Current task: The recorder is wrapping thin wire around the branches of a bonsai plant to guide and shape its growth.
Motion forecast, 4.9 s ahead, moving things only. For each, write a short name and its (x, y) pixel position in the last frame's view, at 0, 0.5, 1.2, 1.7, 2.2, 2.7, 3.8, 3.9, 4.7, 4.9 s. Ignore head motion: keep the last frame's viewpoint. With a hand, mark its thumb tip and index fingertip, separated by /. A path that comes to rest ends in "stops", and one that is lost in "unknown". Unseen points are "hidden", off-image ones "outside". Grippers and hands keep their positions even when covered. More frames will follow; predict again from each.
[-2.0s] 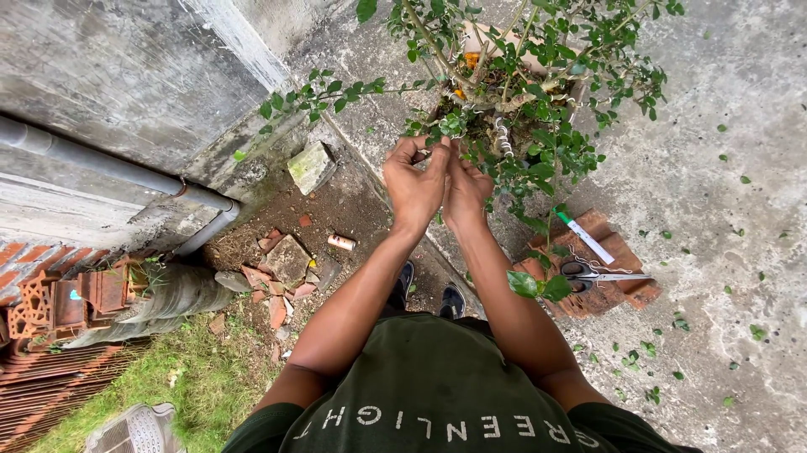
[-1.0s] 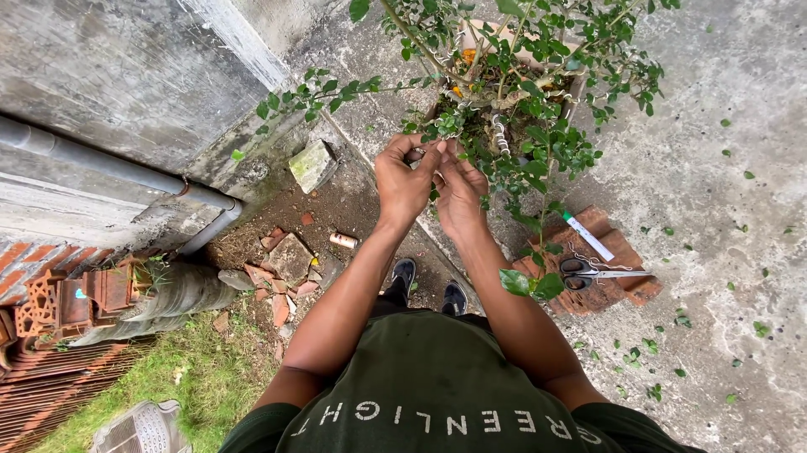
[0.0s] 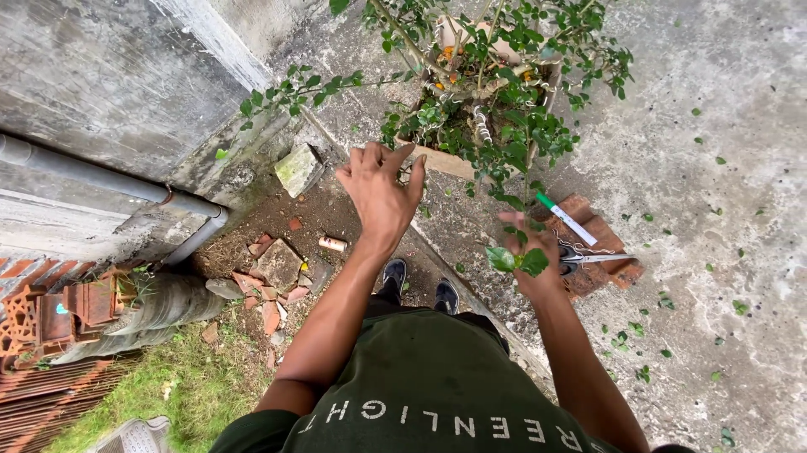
short piece of thin silver wire: (520, 224) (569, 238) stops
left hand: (422, 162)/(408, 147) (429, 143)/(417, 130) (428, 146)/(421, 140) (414, 138)/(406, 127) (408, 132)/(399, 128) (411, 141)/(410, 126) (418, 149)/(421, 121) (425, 146)/(421, 119) (433, 127)/(425, 111) (423, 127)/(424, 109)
right hand: (517, 221)/(504, 222) (444, 176)/(438, 160) (440, 134)/(431, 147) (442, 132)/(438, 144) (436, 133)/(435, 149) (438, 134)/(433, 144) (439, 135)/(433, 142) (439, 134)/(432, 140) (437, 133)/(430, 139) (441, 130)/(431, 128)

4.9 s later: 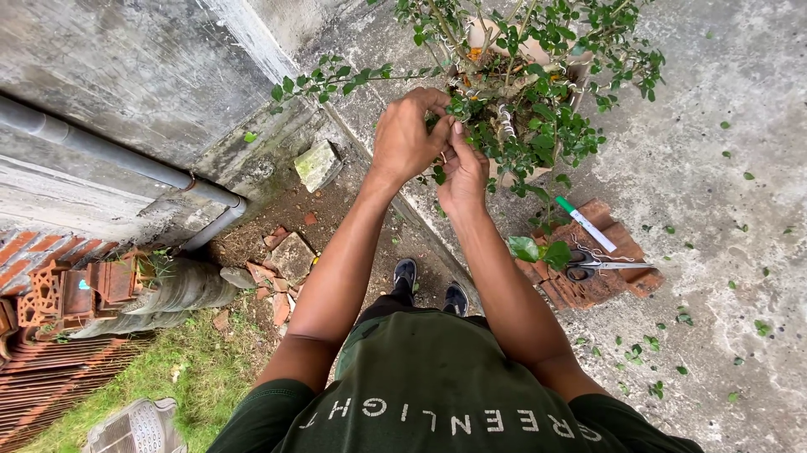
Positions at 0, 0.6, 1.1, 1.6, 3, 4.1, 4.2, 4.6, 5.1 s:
left hand: (444, 121)/(446, 103) (447, 122)/(449, 108) (441, 119)/(444, 108) (462, 132)/(442, 111) (451, 148)/(441, 143) (371, 177)/(375, 197) (377, 181)/(379, 196) (373, 178)/(376, 188) (360, 166)/(362, 197)
right hand: (461, 126)/(450, 123) (458, 129)/(448, 132) (457, 130)/(443, 136) (459, 128)/(450, 131) (464, 137)/(456, 138) (464, 166)/(469, 143) (460, 168)/(465, 138) (450, 165)/(460, 132) (464, 178)/(474, 156)

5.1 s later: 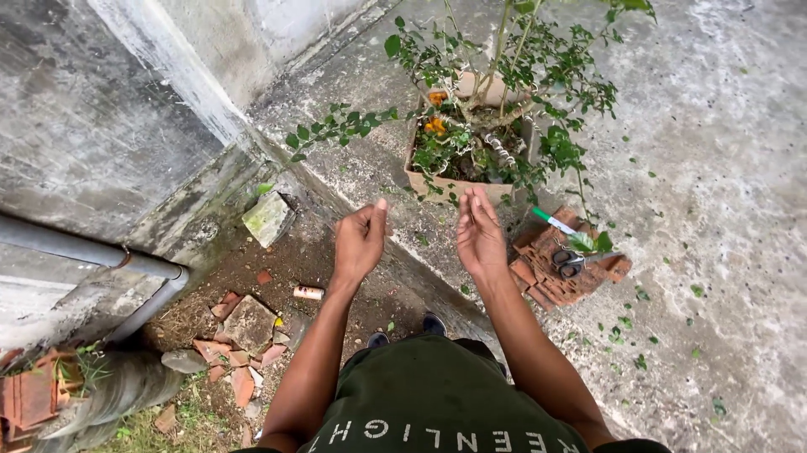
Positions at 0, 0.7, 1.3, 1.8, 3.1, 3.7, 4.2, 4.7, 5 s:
black-handled scissors: (577, 260) (577, 260) (577, 260) (577, 260) (577, 260) (577, 260) (594, 254) (587, 257) (591, 264)
left hand: (382, 204)/(384, 234) (368, 198)/(376, 212) (404, 206)/(401, 188) (416, 167)/(422, 169) (427, 178)/(427, 178) (458, 229)/(460, 229) (481, 170)/(473, 165) (490, 175)/(485, 178) (494, 179)/(491, 178)
right hand: (477, 201)/(478, 181) (517, 257)/(509, 286) (493, 254)/(501, 212) (452, 170)/(443, 169) (442, 181)/(435, 175) (551, 270)/(543, 256) (550, 261)/(554, 244) (559, 274)/(561, 265) (565, 279)/(568, 263)

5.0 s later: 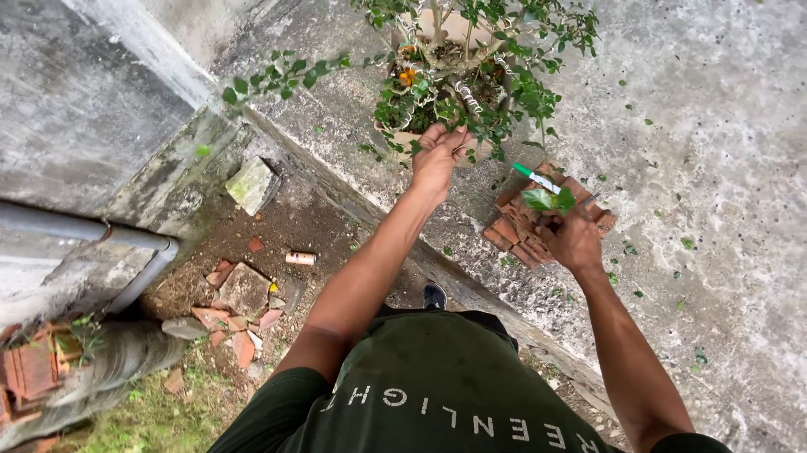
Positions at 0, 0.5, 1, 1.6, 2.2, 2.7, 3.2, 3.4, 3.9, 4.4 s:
black-handled scissors: (571, 213) (577, 208) (577, 206) (572, 210) (561, 227) (570, 226) (567, 228) (565, 229) (565, 224) (549, 220)
left hand: (462, 128)/(459, 127) (478, 132)/(480, 130) (483, 115)/(484, 129) (471, 121)/(473, 129) (477, 128)/(469, 146) (474, 136)/(476, 140) (473, 133)/(475, 141) (477, 132)/(481, 138) (483, 133)/(483, 143) (483, 134)/(486, 142)
right hand: (543, 230)/(546, 213) (560, 211)/(576, 214) (551, 210)/(594, 217) (549, 216)/(580, 217) (547, 232)/(569, 233) (563, 230)/(582, 234) (560, 226)/(569, 228) (559, 222)/(567, 228) (557, 213)/(570, 224) (536, 214)/(555, 214)

